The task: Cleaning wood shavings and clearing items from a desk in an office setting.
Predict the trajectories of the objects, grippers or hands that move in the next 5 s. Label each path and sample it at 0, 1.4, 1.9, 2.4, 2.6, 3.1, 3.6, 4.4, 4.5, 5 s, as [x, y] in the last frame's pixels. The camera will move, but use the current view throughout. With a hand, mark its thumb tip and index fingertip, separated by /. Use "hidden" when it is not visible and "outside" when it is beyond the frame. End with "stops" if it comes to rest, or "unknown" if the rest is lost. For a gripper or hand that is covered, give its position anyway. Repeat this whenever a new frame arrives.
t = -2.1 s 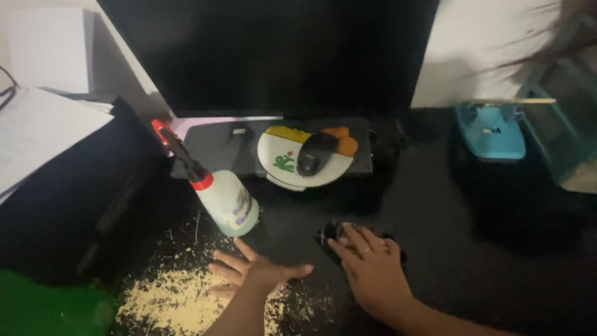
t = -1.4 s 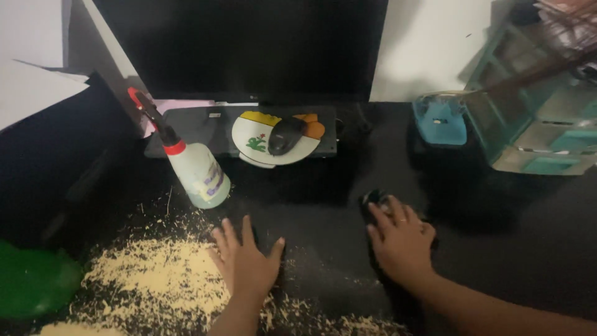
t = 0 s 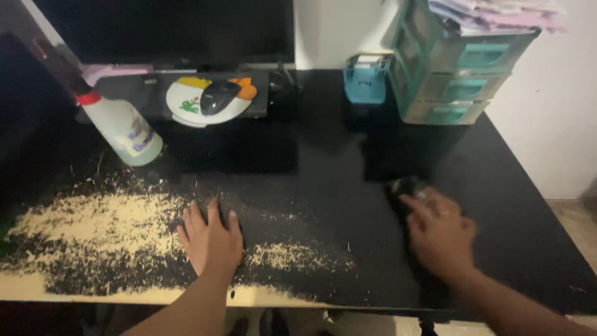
black and white plaid cloth: [414, 194] [321, 233] [391, 232] [343, 222] [388, 228] [437, 144] [456, 157] [451, 203] [459, 176] [440, 154]
left hand: [232, 215]/[213, 199] [235, 233]/[223, 211] [235, 236]/[220, 215] [236, 237]/[220, 219] [254, 234]/[233, 220] [394, 227]/[366, 216] [397, 225]/[368, 216] [376, 228]/[348, 216] stops
right hand: [409, 222]/[405, 199] [306, 258]/[303, 235] [393, 255]/[383, 229] [347, 248]/[333, 228] [401, 252]/[383, 236] [447, 162]/[431, 149] [468, 177]/[450, 167] [470, 222]/[451, 213] [478, 196]/[458, 189] [454, 171]/[438, 159]

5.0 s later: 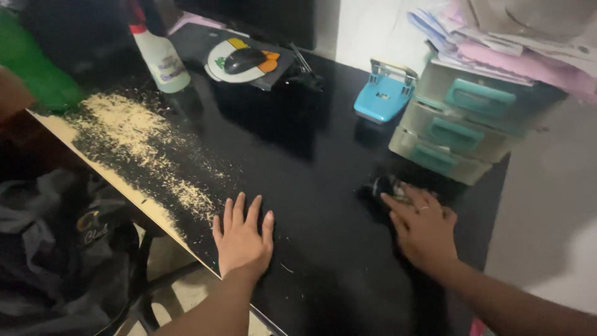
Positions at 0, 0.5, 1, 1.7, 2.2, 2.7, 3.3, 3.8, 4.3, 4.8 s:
black and white plaid cloth: [394, 192] [404, 174] [419, 174] [435, 245] [313, 306] [381, 221] [368, 187] [326, 232] [346, 214] [401, 200]
left hand: [269, 217]/[256, 197] [268, 216]/[256, 197] [267, 217]/[257, 197] [266, 217]/[256, 197] [227, 229]/[214, 214] [270, 230]/[257, 212] [286, 229]/[273, 211] [285, 227]/[272, 208] [282, 228]/[271, 209] [269, 225]/[257, 205]
right hand: [398, 217]/[391, 197] [401, 196]/[396, 178] [417, 196]/[409, 179] [436, 277]/[427, 250] outside/[288, 318] [384, 249]/[373, 222] [361, 208]/[358, 184] [324, 263]/[310, 246] [331, 243]/[325, 224] [387, 234]/[383, 209]

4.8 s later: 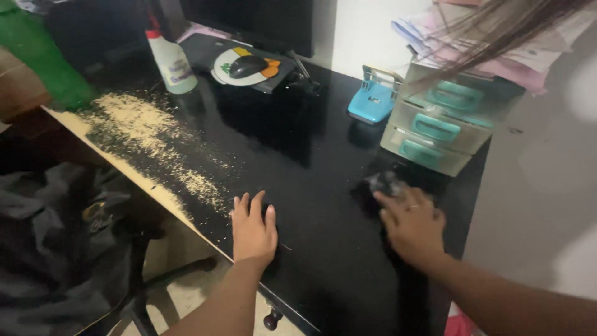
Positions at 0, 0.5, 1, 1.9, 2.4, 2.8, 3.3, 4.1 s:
black and white plaid cloth: [390, 187] [321, 235] [345, 202] [275, 202] [234, 166] [238, 131] [226, 95] [198, 80]
white spray bottle with red and black trigger: [169, 59] [169, 59] [169, 59] [169, 59] [169, 59] [169, 59] [169, 59] [123, 54]
left hand: [269, 208]/[259, 191] [269, 228]/[241, 201] [274, 233]/[241, 204] [216, 194]/[200, 183] [144, 178]/[131, 164] [150, 151]/[140, 136] [171, 78]/[149, 61] [131, 50]/[114, 43]
right hand: [377, 218]/[374, 196] [321, 273]/[308, 244] [332, 233]/[329, 206] [254, 228]/[252, 204] [213, 180]/[221, 164] [219, 142]/[226, 130] [209, 105]/[215, 96] [182, 90]/[189, 81]

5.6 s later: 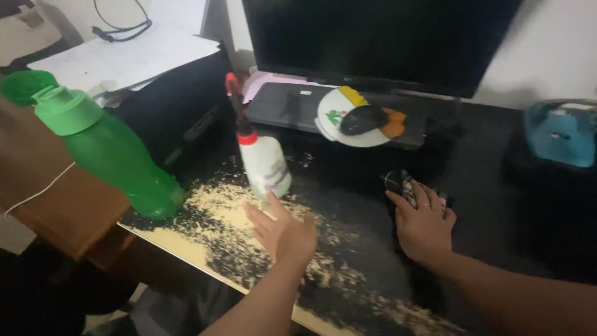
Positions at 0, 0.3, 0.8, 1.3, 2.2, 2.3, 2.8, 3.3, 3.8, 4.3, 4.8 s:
black and white plaid cloth: [410, 189] [499, 210] [586, 276] outside outside outside outside [593, 238] outside outside outside
left hand: [306, 209]/[260, 189] [394, 249]/[350, 224] [551, 335]/[507, 280] outside outside outside outside outside outside outside outside
right hand: [399, 211]/[392, 193] [490, 234]/[478, 213] [577, 310]/[555, 278] outside outside outside outside/[583, 213] outside/[581, 242] outside outside outside

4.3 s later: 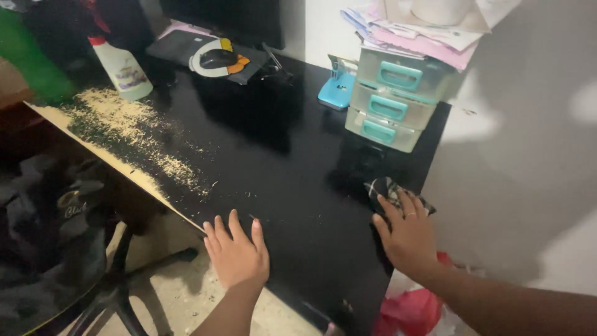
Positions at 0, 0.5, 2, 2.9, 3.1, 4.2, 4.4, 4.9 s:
black and white plaid cloth: [394, 196] [359, 266] [440, 118] [438, 133] [429, 157] [218, 195] [226, 199] [218, 172]
left hand: [255, 222]/[230, 210] [230, 245]/[207, 227] [367, 166]/[346, 153] [334, 175]/[311, 167] [319, 191]/[297, 179] [128, 286]/[105, 276] [117, 269]/[96, 261] [97, 249]/[76, 243]
right hand: [376, 217]/[381, 196] [321, 292]/[340, 253] [432, 137]/[434, 128] [432, 147]/[431, 135] [414, 169]/[423, 155] [205, 225]/[199, 194] [221, 222]/[219, 197] [206, 194]/[208, 171]

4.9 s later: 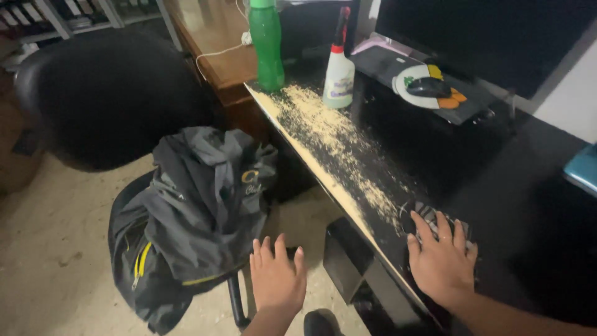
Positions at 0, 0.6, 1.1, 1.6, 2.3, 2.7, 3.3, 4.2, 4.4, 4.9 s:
black and white plaid cloth: [431, 221] [397, 161] [383, 126] [382, 101] [359, 78] [352, 73] [330, 84] [516, 210] [535, 230] [548, 223]
white spray bottle with red and black trigger: [339, 74] [339, 74] [339, 74] [344, 76] [305, 102] [302, 103] [294, 85] [467, 154] [503, 161] [516, 152]
left hand: [298, 251]/[279, 235] [313, 152]/[300, 140] [325, 120]/[312, 100] [355, 53]/[346, 30] [315, 78]/[314, 79] [310, 76]/[308, 80] [302, 60]/[308, 52] [488, 127]/[494, 98] [526, 137]/[532, 106] [551, 141]/[530, 92]
right hand: [410, 240]/[416, 214] [380, 174]/[387, 156] [368, 136]/[376, 125] [369, 110]/[378, 100] [352, 88]/[358, 77] [346, 84]/[351, 74] [309, 105]/[312, 92] [496, 226]/[506, 209] [513, 243]/[524, 226] [520, 232]/[537, 217]

